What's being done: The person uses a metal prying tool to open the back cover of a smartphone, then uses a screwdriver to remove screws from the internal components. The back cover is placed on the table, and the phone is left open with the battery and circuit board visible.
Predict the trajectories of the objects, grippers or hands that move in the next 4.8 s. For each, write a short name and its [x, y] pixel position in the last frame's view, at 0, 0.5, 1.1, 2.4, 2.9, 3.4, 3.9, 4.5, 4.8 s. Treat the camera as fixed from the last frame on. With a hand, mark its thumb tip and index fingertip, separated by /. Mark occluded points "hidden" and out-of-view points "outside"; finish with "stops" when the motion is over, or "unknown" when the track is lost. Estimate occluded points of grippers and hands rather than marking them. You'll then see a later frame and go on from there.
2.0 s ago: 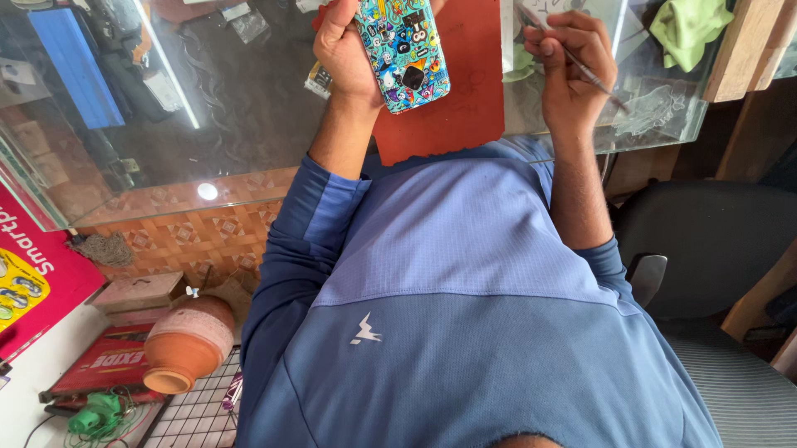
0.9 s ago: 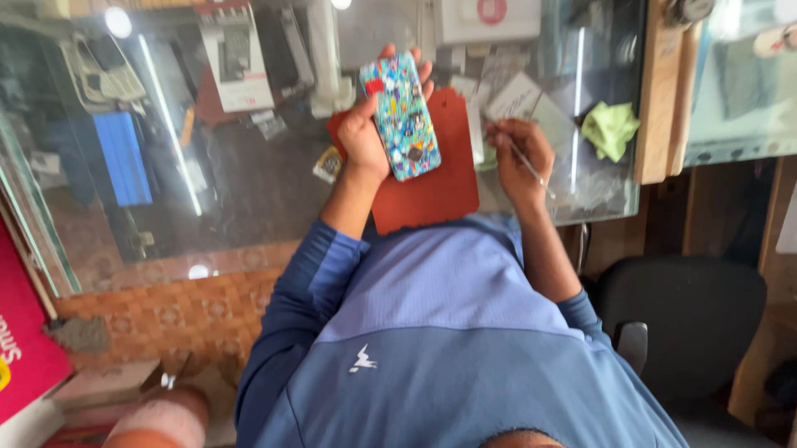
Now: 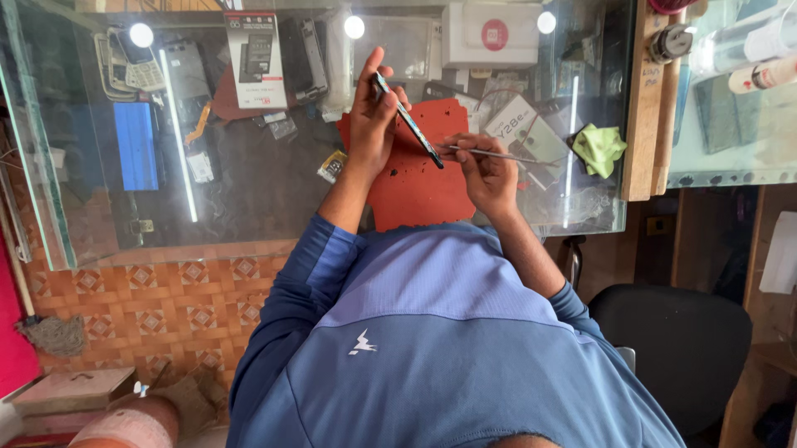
metal prying tool: [498, 156] [503, 171] [503, 172] [496, 182] [477, 201] [456, 203] [491, 171] [520, 210] [488, 171]
left hand: [393, 96]/[377, 51] [401, 97]/[381, 71] [400, 99]/[381, 74] [404, 102]/[383, 78] [404, 101]/[382, 78] [408, 99]/[382, 79] [438, 122]/[395, 73] [438, 127]/[402, 79] [442, 132]/[409, 81]
right hand: [462, 152]/[464, 142] [460, 158]/[465, 151] [462, 156]/[473, 154] [457, 156]/[469, 162] [449, 154]/[456, 162] [445, 149]/[448, 160] [461, 148]/[473, 154] [475, 164]/[484, 171] [454, 142]/[464, 142]

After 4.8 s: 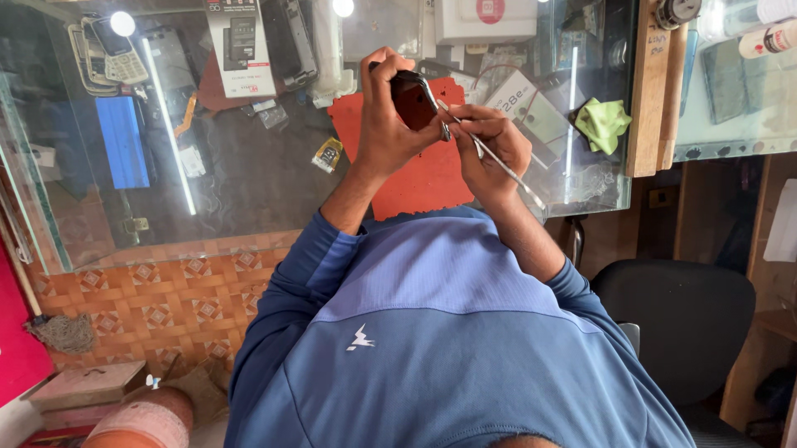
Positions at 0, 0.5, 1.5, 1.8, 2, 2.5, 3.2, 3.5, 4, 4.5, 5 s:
smartphone with colorful back: [417, 102] [415, 98] [427, 107] [426, 124] [422, 126] [421, 128] [420, 128] [423, 129] [434, 137] [421, 130] [425, 114]
metal prying tool: [493, 157] [482, 154] [505, 120] [543, 132] [537, 149] [527, 164] [509, 143] [489, 206] [531, 123] [468, 169] [472, 179]
left hand: [444, 115]/[406, 62] [444, 111]/[404, 58] [452, 116]/[412, 73] [450, 135]/[407, 88] [449, 134]/[407, 102] [443, 139]/[402, 105] [441, 141]/[403, 105] [443, 144]/[405, 104] [448, 150]/[417, 105] [446, 142]/[419, 96] [403, 116]/[340, 78]
right hand: [457, 126]/[467, 126] [453, 125]/[466, 137] [474, 115]/[485, 112] [489, 126]/[496, 115] [481, 135]/[492, 131] [474, 141]/[485, 141] [471, 132]/[482, 131] [455, 144]/[454, 151] [467, 133]/[475, 124] [434, 163]/[443, 128] [450, 140]/[457, 130]

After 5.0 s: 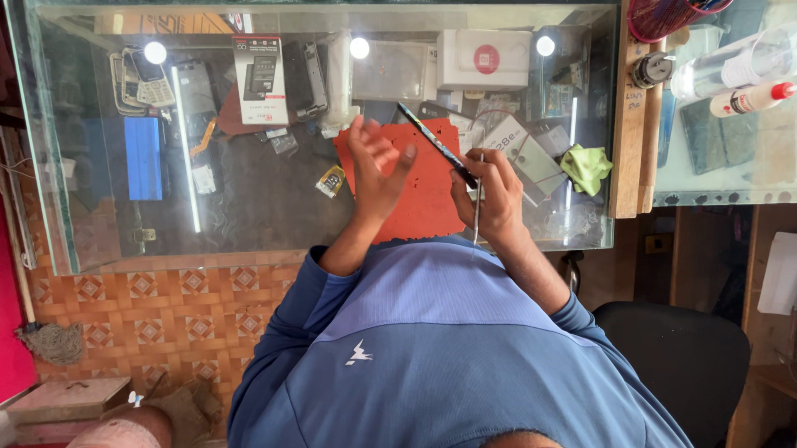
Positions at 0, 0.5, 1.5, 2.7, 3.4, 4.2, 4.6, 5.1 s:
smartphone with colorful back: [436, 144] [405, 145] [401, 116] [407, 129] [405, 136] [411, 132] stops
metal prying tool: [477, 205] [458, 205] [471, 194] [461, 199] [449, 207] [412, 188] stops
left hand: [415, 147]/[358, 111] [415, 156]/[408, 118] [421, 128]/[361, 84] [430, 150]/[371, 96] [433, 160]/[372, 93] [438, 162]/[381, 89] [434, 162]/[382, 87] [431, 169]/[390, 90]
right hand: [457, 170]/[464, 160] [438, 189]/[440, 178] [454, 162]/[442, 139] [449, 172]/[440, 154] [440, 185]/[433, 166] [446, 175]/[441, 160] [444, 178]/[441, 162] [450, 174]/[448, 164]

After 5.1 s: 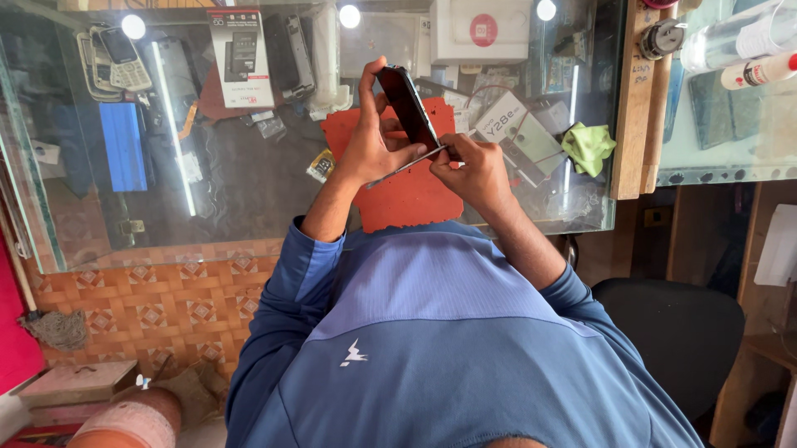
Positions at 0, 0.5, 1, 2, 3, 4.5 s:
smartphone with colorful back: [408, 109] [404, 113] [402, 116] [399, 115] [411, 120] [419, 130]
metal prying tool: [406, 167] [427, 190] [408, 179] [397, 171] [396, 159] [399, 160]
left hand: [424, 147]/[378, 61] [441, 157]/[370, 65] [445, 159]/[363, 79] [442, 159]/[357, 79] [438, 163]/[378, 86] [450, 166]/[392, 106]
right hand: [445, 152]/[443, 141] [433, 161]/[439, 141] [438, 151]/[430, 130] [431, 144]/[426, 132] [432, 130]/[431, 116] [445, 138]/[429, 114]

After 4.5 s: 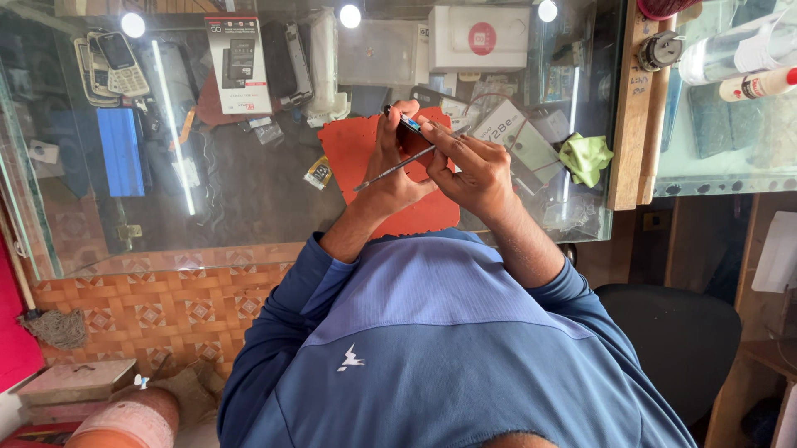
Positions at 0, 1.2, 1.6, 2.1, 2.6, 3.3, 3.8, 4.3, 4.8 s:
smartphone with colorful back: [417, 137] [406, 129] [404, 130] [406, 129] [417, 133] [395, 130] [404, 135] [410, 138] [412, 137]
metal prying tool: [397, 167] [394, 161] [391, 162] [392, 162] [394, 160] [492, 158] [492, 146] [491, 130] [491, 130]
left hand: [448, 172]/[390, 114] [449, 169]/[376, 94] [450, 166]/[404, 99] [450, 168]/[410, 98] [447, 163]/[399, 94] [425, 163]/[351, 85] [437, 163]/[369, 86] [435, 162]/[379, 94] [439, 163]/[381, 100]
right hand: [443, 144]/[427, 122] [447, 147]/[427, 120] [446, 143]/[426, 118] [445, 144]/[428, 120] [459, 139]/[448, 120] [480, 115]/[476, 97] [462, 136]/[444, 104] [443, 143]/[423, 115] [440, 142]/[426, 119]

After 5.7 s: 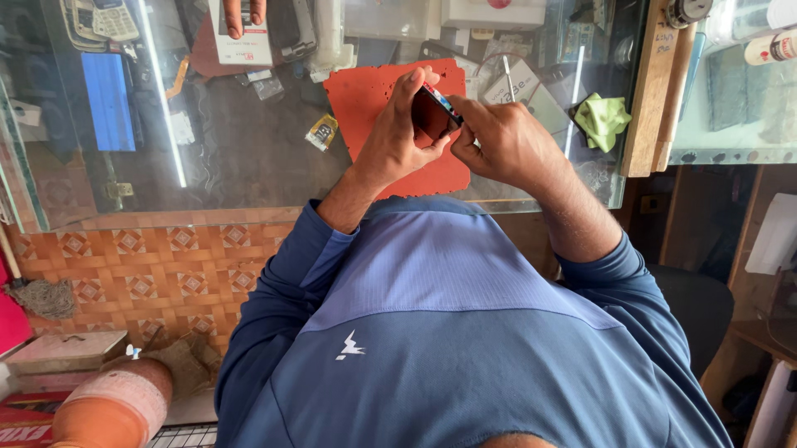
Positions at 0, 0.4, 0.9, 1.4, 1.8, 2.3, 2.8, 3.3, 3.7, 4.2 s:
smartphone with colorful back: [435, 112] [435, 110] [403, 104] [404, 103] [390, 92] [401, 92] [412, 88] [416, 88] stops
metal prying tool: [512, 91] [512, 91] [512, 91] [512, 92] [491, 112] [524, 107] [523, 97] [520, 101] [473, 169] [504, 110]
left hand: [452, 136]/[421, 69] [454, 133]/[419, 72] [435, 123]/[369, 58] [427, 102]/[390, 67] [424, 90]/[376, 65] [445, 90]/[400, 65] [452, 94]/[403, 67] [450, 93]/[406, 66] stops
right hand: [464, 126]/[450, 99] [465, 126]/[452, 107] [498, 101]/[519, 97] [513, 93]/[518, 98] [488, 100]/[488, 103] [479, 92]/[481, 79] [466, 95]/[485, 88] [467, 96]/[484, 91] [452, 96]/[456, 112] [464, 88]/[468, 95]

